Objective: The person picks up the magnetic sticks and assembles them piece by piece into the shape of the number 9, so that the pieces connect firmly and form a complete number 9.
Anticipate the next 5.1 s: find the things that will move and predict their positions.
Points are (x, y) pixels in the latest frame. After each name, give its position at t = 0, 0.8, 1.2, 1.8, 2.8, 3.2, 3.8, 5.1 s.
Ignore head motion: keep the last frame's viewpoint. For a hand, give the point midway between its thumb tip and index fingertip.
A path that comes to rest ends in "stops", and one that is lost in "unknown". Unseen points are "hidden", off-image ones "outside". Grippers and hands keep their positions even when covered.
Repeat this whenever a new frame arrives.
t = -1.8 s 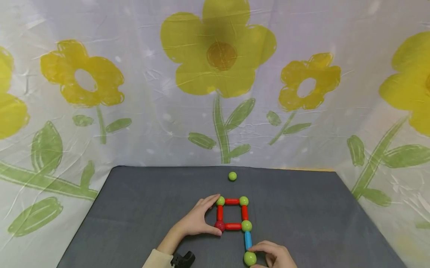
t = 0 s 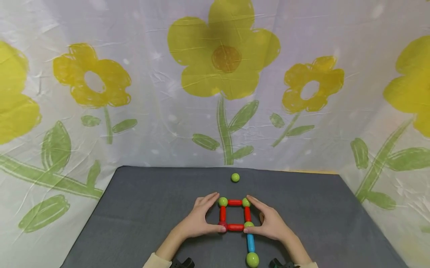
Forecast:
left hand: (218, 208) outside outside (227, 260) (229, 260) (231, 260) (231, 259) (220, 192)

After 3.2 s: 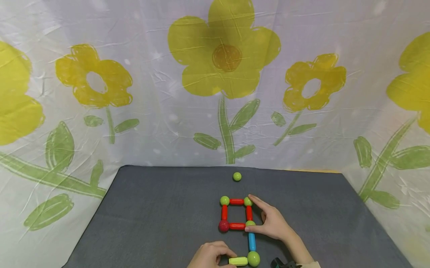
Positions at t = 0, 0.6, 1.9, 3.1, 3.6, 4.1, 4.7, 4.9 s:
green magnetic ball: (237, 176) (237, 176) (237, 176) (238, 176) (238, 176) (231, 178) (218, 213) (217, 234)
left hand: (232, 259) (232, 258) (221, 191) (233, 175) (234, 175) (228, 176) (216, 212) (214, 231)

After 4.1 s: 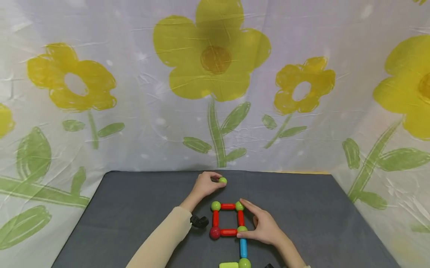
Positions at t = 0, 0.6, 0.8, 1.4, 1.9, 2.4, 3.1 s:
green magnetic ball: (222, 182) (209, 220) (208, 242) (212, 265) (213, 266) (213, 266) hidden
left hand: (219, 180) (207, 218) (206, 238) (209, 260) stops
right hand: (232, 213) (232, 214) (232, 214) (233, 214) (233, 213) (233, 233) unknown

